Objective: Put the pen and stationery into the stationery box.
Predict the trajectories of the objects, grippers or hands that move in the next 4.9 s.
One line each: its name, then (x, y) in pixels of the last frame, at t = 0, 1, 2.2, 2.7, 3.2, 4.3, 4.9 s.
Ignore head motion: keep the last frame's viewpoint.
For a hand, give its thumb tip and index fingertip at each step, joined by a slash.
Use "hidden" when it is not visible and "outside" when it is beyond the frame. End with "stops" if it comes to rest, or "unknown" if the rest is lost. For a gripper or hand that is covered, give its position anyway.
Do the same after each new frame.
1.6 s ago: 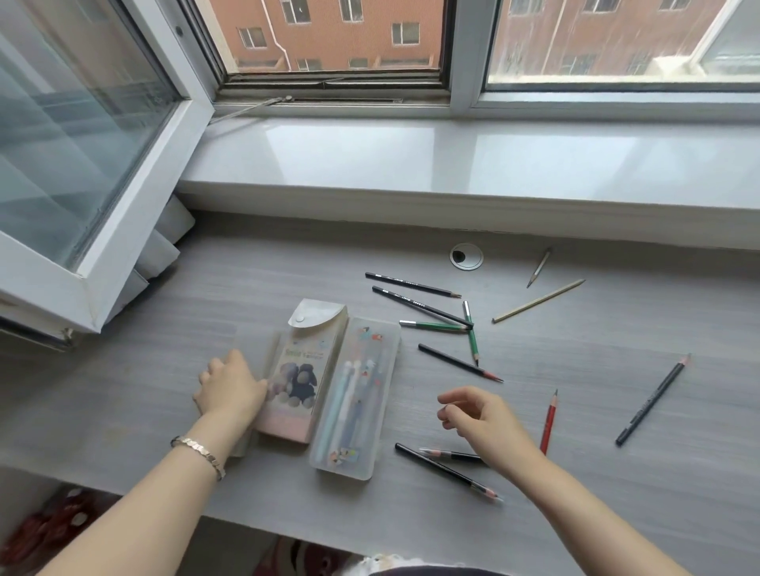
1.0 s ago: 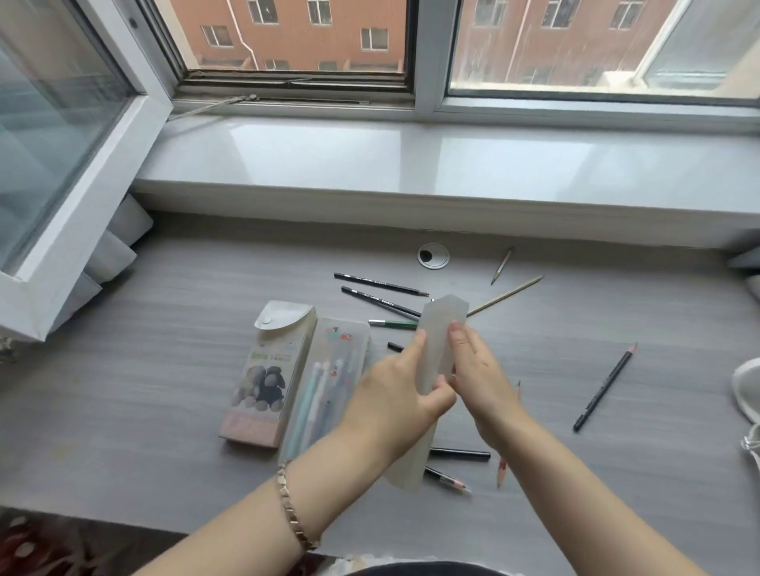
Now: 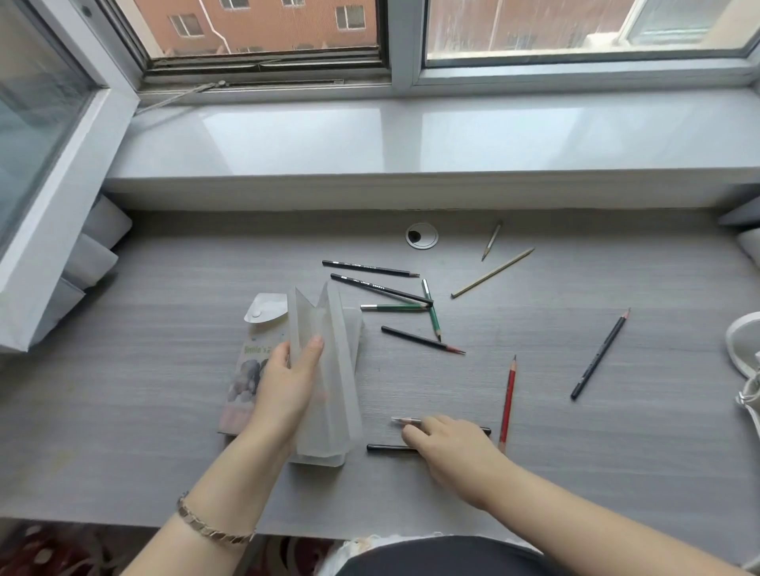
plain frosted plastic stationery box: (323, 374) (350, 379) (452, 357) (445, 356) (376, 341) (362, 338) (391, 368)
black pencil with clear cap: (410, 449) (454, 317) hidden hidden hidden hidden hidden
black pencil with clear cap: (441, 425) (466, 312) hidden hidden hidden hidden hidden
red pencil: (508, 406) (508, 406) (618, 321) (470, 317) (399, 322) (380, 319) (415, 356)
dark pencil with pink tip: (600, 354) (600, 354) (601, 358) (462, 360) (388, 336) (368, 334) (401, 367)
black pencil with red tip: (423, 341) (423, 341) (423, 341) (423, 341) (432, 334) (464, 257) (411, 318)
green pencil with silver end: (431, 309) (431, 309) (431, 309) (431, 309) (431, 309) (459, 300) (408, 373)
left hand: (319, 334)/(319, 337) (366, 357)/(346, 358) (458, 344)/(429, 326) (456, 359)/(426, 324) (386, 339)/(358, 314) (372, 336)/(343, 309) (393, 366)/(371, 329)
right hand: (448, 500)/(421, 452) (445, 328)/(446, 343) (604, 339)/(628, 331) (454, 340)/(448, 344) (443, 331)/(440, 319) (456, 294)/(458, 301) (447, 321)/(425, 315)

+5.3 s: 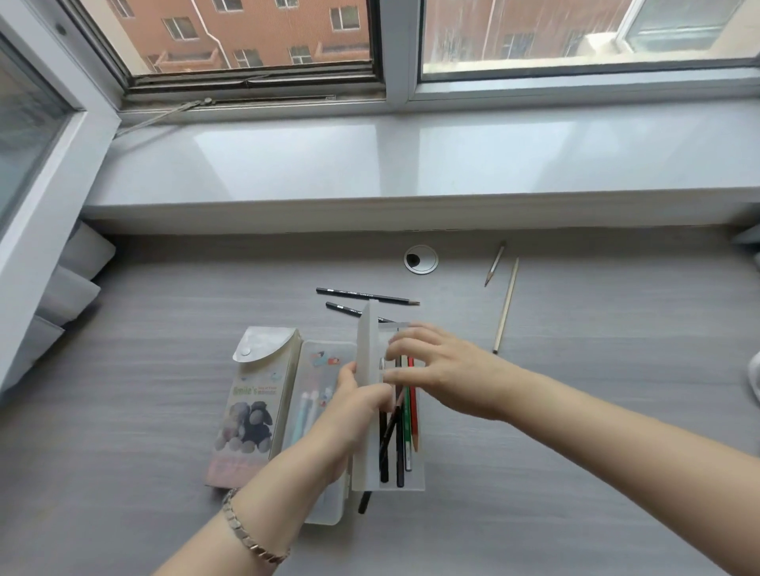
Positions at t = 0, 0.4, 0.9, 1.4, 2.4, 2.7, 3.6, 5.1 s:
plain frosted plastic stationery box: (388, 401) (344, 360) (325, 360) (375, 393) (385, 412) (379, 406) (363, 349) (355, 402)
red pencil: (413, 404) (362, 344) (343, 344) (398, 382) (408, 399) (404, 390) (377, 334) (374, 385)
dark pencil with pink tip: (399, 416) (353, 362) (335, 361) (384, 397) hidden hidden hidden hidden
black pencil with red tip: (382, 451) (346, 420) (328, 416) (364, 457) hidden hidden hidden hidden
green pencil with silver end: (407, 422) (358, 363) (334, 361) (389, 414) (400, 439) (398, 432) (365, 346) (376, 426)
green pencil with silver end: (382, 342) (376, 341) (393, 319) (407, 351) (422, 364) (446, 337) (361, 373) (358, 439)
black pencil with white lettering: (370, 317) (372, 316) (369, 318) (403, 346) hidden hidden hidden hidden
black pencil with white lettering: (368, 296) (368, 296) (368, 296) (368, 296) (368, 296) (368, 296) (373, 296) (396, 496)
left hand: (394, 406)/(372, 356) (338, 364)/(328, 334) (323, 355)/(315, 335) (371, 392)/(369, 359) (378, 417)/(376, 376) (383, 408)/(364, 359) (361, 347)/(345, 317) (360, 402)/(340, 372)
right hand: (415, 364)/(384, 368) (406, 339)/(396, 334) (404, 322)/(412, 315) (425, 335)/(406, 344) (404, 374)/(394, 349) (454, 360)/(427, 344) (394, 289)/(384, 279) (399, 494)/(412, 501)

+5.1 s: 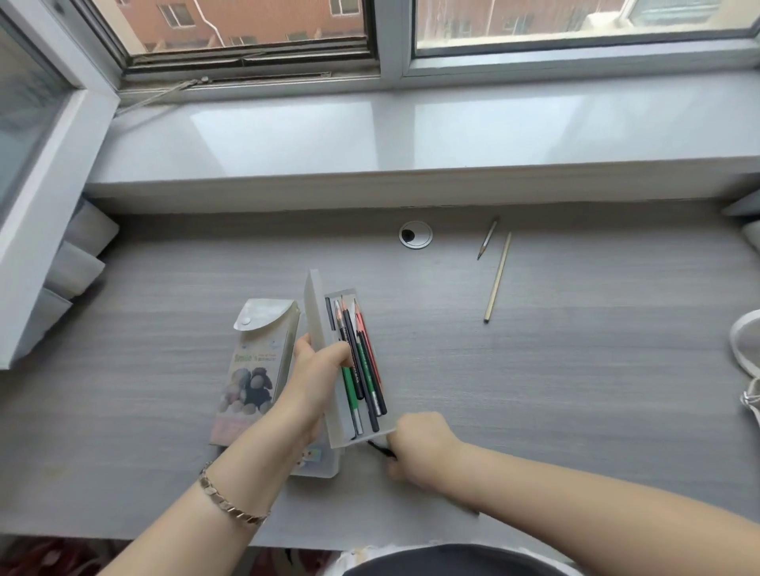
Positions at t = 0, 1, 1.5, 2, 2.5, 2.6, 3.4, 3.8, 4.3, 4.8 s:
plain frosted plastic stationery box: (349, 362) (414, 332) (410, 312) (411, 326) (415, 363) (412, 365) (404, 356) (398, 334) (389, 338) (391, 342)
red pencil: (368, 347) (436, 304) (428, 276) (431, 284) (432, 296) (432, 299) (434, 320) (429, 313) (412, 316) (415, 322)
green pencil with silver end: (367, 374) (432, 332) (426, 302) hidden hidden hidden hidden hidden hidden hidden
green pencil with silver end: (351, 394) (418, 349) (421, 366) (424, 385) (427, 407) (425, 409) (421, 392) (419, 383) (403, 373) hidden
long natural wood pencil: (498, 277) (501, 281) (519, 217) (471, 310) (437, 315) (441, 315) (425, 320) (424, 332) (409, 337) hidden
short silver pencil: (488, 239) (488, 239) (472, 242) (439, 324) hidden hidden hidden hidden hidden hidden
left hand: (354, 361)/(336, 336) (423, 312)/(399, 289) (416, 285)/(397, 266) (427, 308)/(406, 289) (432, 363)/(417, 321) (427, 365)/(413, 324) (420, 356)/(405, 323) (417, 355)/(380, 293) (400, 343)/(372, 303) (443, 346)/(359, 298)
right hand: (393, 451)/(405, 456) (504, 262)/(516, 256) (492, 237)/(482, 234) (421, 293)/(429, 289) (437, 338)/(431, 304) (438, 341)/(430, 316) (421, 357)/(414, 317) (469, 347)/(458, 334) (409, 379)/(412, 347) (454, 341)/(417, 348)

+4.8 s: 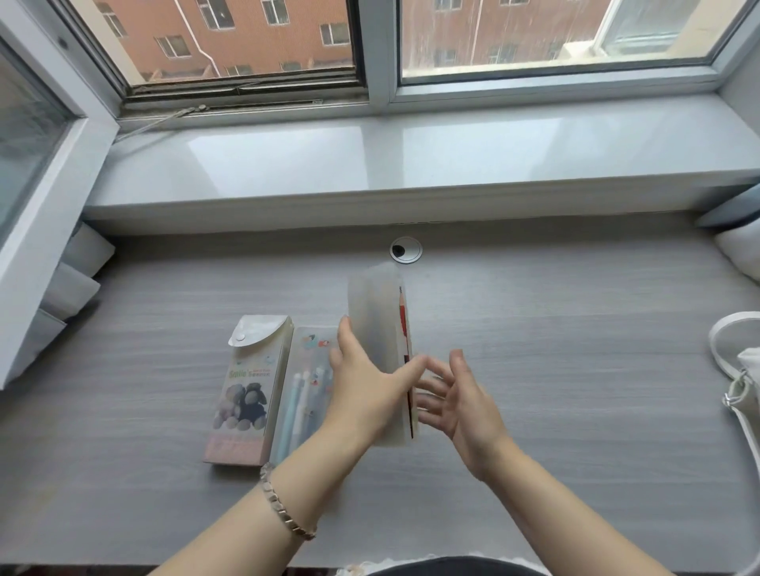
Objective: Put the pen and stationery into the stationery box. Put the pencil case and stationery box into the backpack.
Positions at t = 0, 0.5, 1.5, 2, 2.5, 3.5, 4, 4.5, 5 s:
plain frosted plastic stationery box: (384, 354) (370, 371) (293, 378) stops
small white quilted backpack: (749, 386) (749, 386) (749, 386) outside hidden (504, 420) (585, 423) (700, 384) (600, 411)
left hand: (432, 354)/(351, 311) (399, 396)/(332, 336) (538, 357)/(526, 361) outside outside (443, 330)/(440, 368) (442, 338)/(459, 366) (442, 276)/(429, 319) (469, 352)/(466, 350)
right hand: (443, 349)/(407, 357) (388, 382)/(380, 394) (599, 380)/(584, 373) outside outside (480, 332)/(485, 334) (511, 342)/(503, 325) (614, 457)/(644, 444) (498, 308)/(519, 291)

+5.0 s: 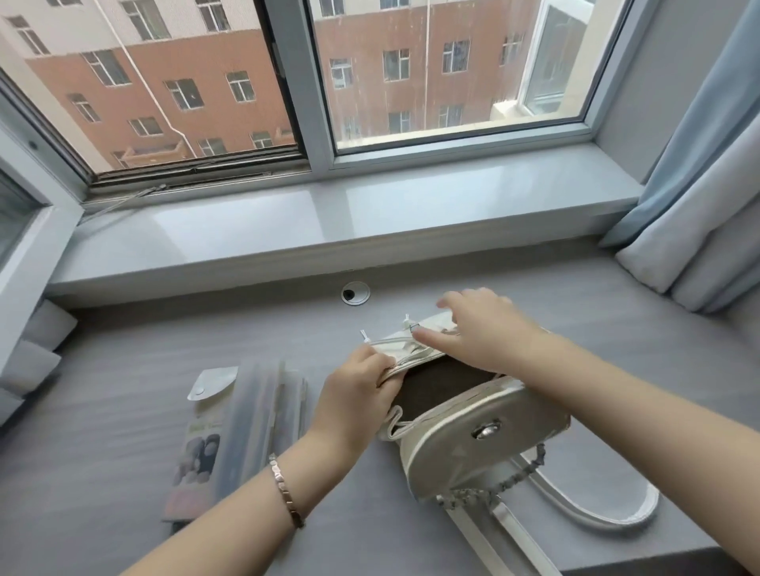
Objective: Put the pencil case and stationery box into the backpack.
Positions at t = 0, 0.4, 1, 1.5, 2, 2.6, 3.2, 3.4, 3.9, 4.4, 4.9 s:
plain frosted plastic stationery box: (247, 431) (247, 431) (247, 431) (247, 431) (247, 431) (268, 354) (410, 284) (370, 361) (365, 382) stops
clear pen box with colorful stickers: (271, 451) (271, 451) (271, 451) (271, 451) (271, 451) (271, 451) (271, 451) (271, 451) (271, 451) (274, 453) (273, 380)
small white quilted backpack: (465, 401) (460, 367) (407, 389) (418, 379) (400, 368) (395, 377) (410, 386) (403, 386) (408, 390) (400, 400) (405, 404)
left hand: (396, 375)/(396, 374) (387, 305)/(374, 310) (377, 376)/(381, 370) (373, 329)/(370, 323) (346, 298)/(339, 294) (287, 343)/(229, 317) (346, 377)/(352, 370) (326, 395)/(345, 323) (327, 391)/(347, 322) (280, 390)/(279, 372) (291, 362)/(233, 321)
right hand: (412, 333)/(435, 317) (402, 278)/(431, 277) (388, 237)/(401, 230) (435, 470)/(432, 431) (395, 390)/(400, 382) (357, 295)/(362, 312) (391, 288)/(400, 259) (381, 370)/(365, 343) (371, 378)/(366, 356) (369, 349)/(361, 354) (345, 332)/(348, 348)

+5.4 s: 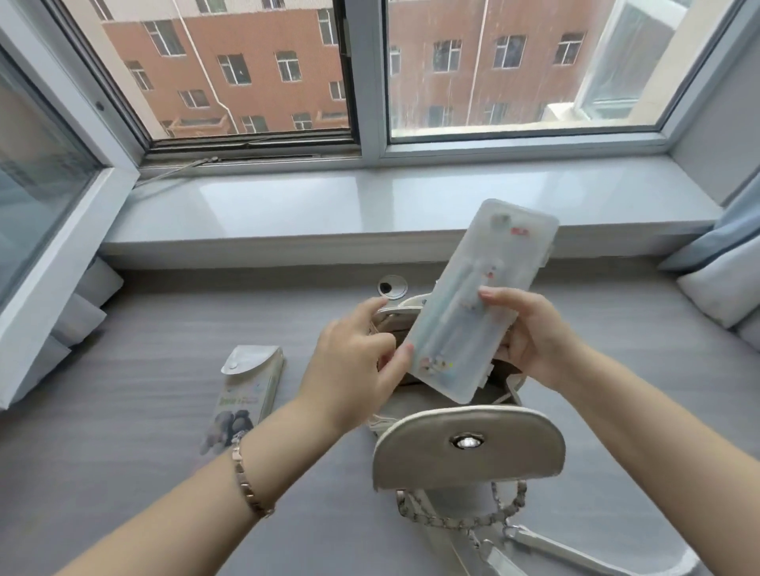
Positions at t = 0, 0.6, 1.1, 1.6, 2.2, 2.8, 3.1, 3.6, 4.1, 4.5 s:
clear pen box with colorful stickers: (481, 300) (431, 314) (409, 360) (390, 370) (409, 367) (412, 372) (417, 373) (410, 371) hidden hidden
pink and cream cartoon pencil case: (241, 413) (241, 413) (241, 413) (241, 413) (241, 413) (241, 413) (241, 413) (240, 419) (381, 321) (410, 330)
small white quilted backpack: (457, 398) (460, 397) (449, 390) (441, 395) (463, 389) (465, 386) (459, 387) (459, 397) stops
left hand: (411, 341)/(386, 371) (355, 378)/(391, 316) (347, 379)/(385, 324) (339, 350)/(330, 361) (373, 340)/(368, 333) (374, 323)/(378, 342) (388, 329)/(390, 331) (271, 412)/(217, 404) (370, 359)/(393, 286) (398, 368)/(427, 298)
right hand: (475, 297)/(457, 290) (426, 358)/(426, 314) (453, 355)/(441, 332) (409, 363)/(396, 339) (418, 382)/(415, 347) (411, 378)/(413, 342) (403, 368)/(408, 342) (410, 340)/(396, 341) (431, 323)/(423, 293) (461, 351)/(467, 338)

